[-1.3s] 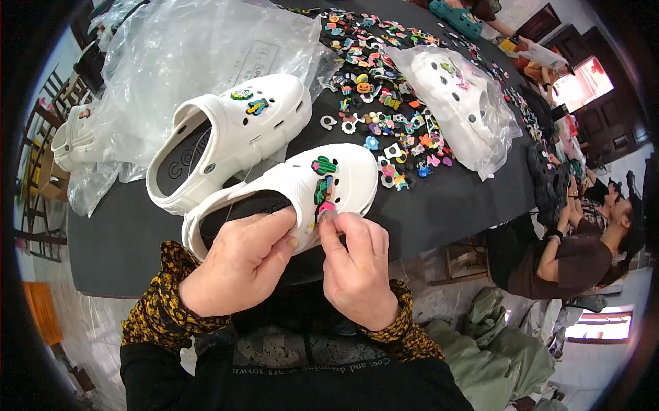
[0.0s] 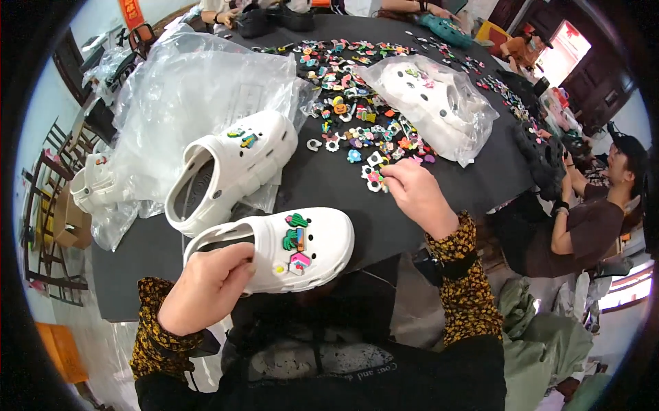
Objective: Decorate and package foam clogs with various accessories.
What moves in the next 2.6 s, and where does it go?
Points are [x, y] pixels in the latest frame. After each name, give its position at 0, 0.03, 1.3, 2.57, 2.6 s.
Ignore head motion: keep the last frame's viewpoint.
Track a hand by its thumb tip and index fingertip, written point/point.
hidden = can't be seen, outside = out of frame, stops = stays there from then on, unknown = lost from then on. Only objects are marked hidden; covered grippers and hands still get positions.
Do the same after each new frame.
white clog with green and yellow charms: [233, 164] [233, 164] [239, 160] [242, 179] [242, 180]
small pink and white shoe charm: [379, 179] [375, 179] [386, 175] [344, 142] [340, 141]
left hand: [247, 269]/[249, 258] [245, 267]/[247, 256] [220, 180]/[233, 166] [225, 206]/[240, 193] [225, 205]/[240, 192]
right hand: [389, 178]/[388, 172] [386, 179]/[385, 173] [387, 183]/[386, 167] [357, 148]/[352, 140] [351, 146]/[346, 137]

